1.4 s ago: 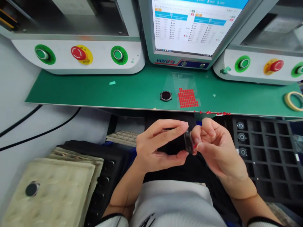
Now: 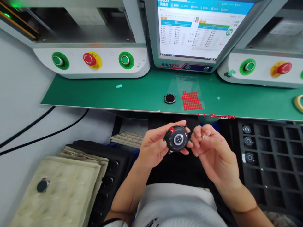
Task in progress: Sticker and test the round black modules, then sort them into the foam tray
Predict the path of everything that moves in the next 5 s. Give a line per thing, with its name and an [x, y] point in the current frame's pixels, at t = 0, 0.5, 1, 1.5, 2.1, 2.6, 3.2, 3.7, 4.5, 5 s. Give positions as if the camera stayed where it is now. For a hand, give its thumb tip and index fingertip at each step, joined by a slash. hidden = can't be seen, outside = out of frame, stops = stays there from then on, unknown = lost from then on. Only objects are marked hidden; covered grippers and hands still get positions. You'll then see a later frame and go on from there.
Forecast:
round black watch module: [177, 138] [174, 138] [181, 148] [185, 150] [188, 157] [191, 161] [190, 162] [190, 153] [201, 119] [190, 125]
round black watch module: [170, 98] [170, 98] [170, 98] [170, 98] [170, 98] [170, 98] [170, 98] [170, 98] [173, 97] [180, 105]
small red sticker: [172, 129] [175, 135] [186, 144] [186, 147] [186, 150] hidden hidden hidden hidden hidden
left hand: [174, 144]/[186, 123] [176, 136]/[182, 138] [189, 148]/[192, 144] [189, 153]/[195, 144] [188, 154]/[197, 159] [188, 145]/[199, 166] [184, 145]/[197, 162] [184, 138]/[191, 152] [176, 99]/[174, 92] [186, 106]/[184, 107]
right hand: [201, 136]/[207, 138] [199, 141]/[206, 143] [186, 145]/[180, 132] [186, 146]/[181, 140] [187, 175]/[195, 142] [183, 175]/[206, 150] [186, 183]/[212, 158] [186, 170]/[209, 152] [196, 127]/[213, 119] [188, 132]/[197, 132]

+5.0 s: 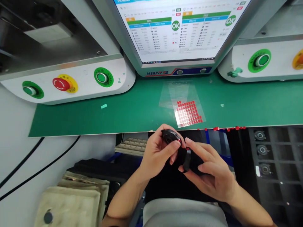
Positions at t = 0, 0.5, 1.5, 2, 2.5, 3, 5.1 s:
round black watch module: [187, 160] [183, 171] [196, 99] [196, 99] [196, 99] [196, 99] outside
round black watch module: [171, 137] [169, 147] [163, 102] [163, 102] [163, 102] [163, 102] hidden
round black watch module: hidden hidden hidden hidden outside [132, 118] [131, 115]
round black watch module: hidden hidden hidden hidden outside [233, 107] [233, 105]
left hand: [179, 142]/[177, 140] [179, 151]/[177, 149] [130, 73]/[133, 73] unknown
right hand: [186, 168]/[196, 178] [186, 174]/[184, 162] [297, 39]/[295, 44] outside outside [231, 112]/[233, 105] [301, 26]/outside

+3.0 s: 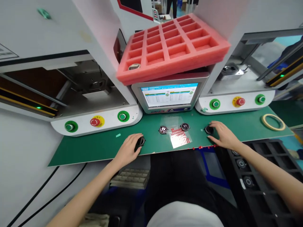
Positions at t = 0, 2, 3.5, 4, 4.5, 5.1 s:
round black watch module: [185, 127] [230, 86] hidden hidden hidden hidden
round black watch module: [140, 143] [140, 140] [140, 140] [140, 140] [140, 139] [171, 180]
right hand: [208, 134]/[208, 129] [225, 91]/[230, 85] unknown

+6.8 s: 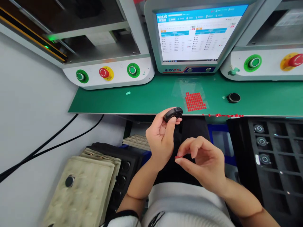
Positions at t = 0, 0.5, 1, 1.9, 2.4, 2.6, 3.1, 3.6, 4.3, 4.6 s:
round black watch module: [173, 114] [178, 116] [208, 140] [282, 176] [273, 177] [270, 177] stops
round black watch module: [233, 98] [233, 98] [233, 98] [233, 98] [235, 96] [212, 112] [193, 136] [196, 141] [198, 145] [197, 146]
small red sticker: [177, 157] [175, 157] [195, 157] [187, 147] [170, 152] [173, 153] [174, 165] [173, 166] [172, 164] hidden
small red sticker: hidden hidden hidden hidden hidden hidden [203, 136] [205, 141] [207, 145] [208, 149]
left hand: [173, 116]/[175, 109] [181, 119]/[183, 111] [218, 141]/[208, 134] [207, 133]/[202, 133] [187, 134]/[185, 135] [199, 133]/[201, 132] [193, 140]/[193, 134] [192, 144]/[196, 138] [195, 149]/[201, 140] [192, 148]/[198, 141]
right hand: [177, 162]/[196, 163] [175, 157]/[189, 146] [222, 144]/[217, 133] [280, 165]/[276, 164] [226, 96]/[235, 89] [213, 113]/[216, 101] [206, 141]/[213, 138] [207, 145]/[213, 145] [208, 149]/[217, 158] [207, 151]/[229, 163]

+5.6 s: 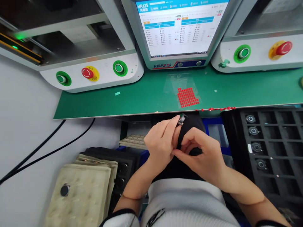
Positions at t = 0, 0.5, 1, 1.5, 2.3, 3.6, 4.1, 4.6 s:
round black watch module: [181, 120] [226, 151] [273, 184] [270, 183] stops
round black watch module: hidden hidden hidden hidden hidden hidden outside [48, 206]
small red sticker: hidden [180, 163] [187, 163] [173, 158] [158, 150] hidden hidden outside
small red sticker: [178, 161] [187, 172] [190, 173] [176, 167] [169, 150] hidden hidden [191, 135]
left hand: [180, 126]/[180, 117] [209, 146]/[202, 137] [217, 152]/[213, 143] [211, 152]/[200, 142] [166, 136]/[173, 146] [78, 178]/[83, 173] outside [50, 208]/[48, 201]
right hand: [177, 148]/[186, 150] [222, 150]/[217, 138] [275, 182]/[272, 182] [294, 185]/[299, 188] [181, 152]/[184, 154] unknown

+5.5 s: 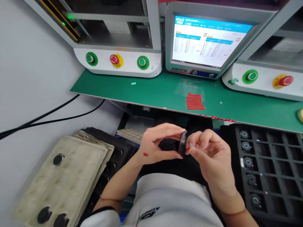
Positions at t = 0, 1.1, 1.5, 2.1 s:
round black watch module: [182, 144] [184, 146] [182, 139] [174, 133]
small red sticker: [145, 154] [144, 159] [147, 151] [151, 151]
small red sticker: [188, 149] [188, 151] [184, 142] hidden
left hand: [184, 160]/[186, 130] [185, 160]/[189, 135] [182, 154]/[185, 128] [175, 130]/[179, 133]
right hand: [188, 148]/[202, 151] [185, 150]/[200, 153] [189, 142]/[198, 142] [199, 138]/[205, 143]

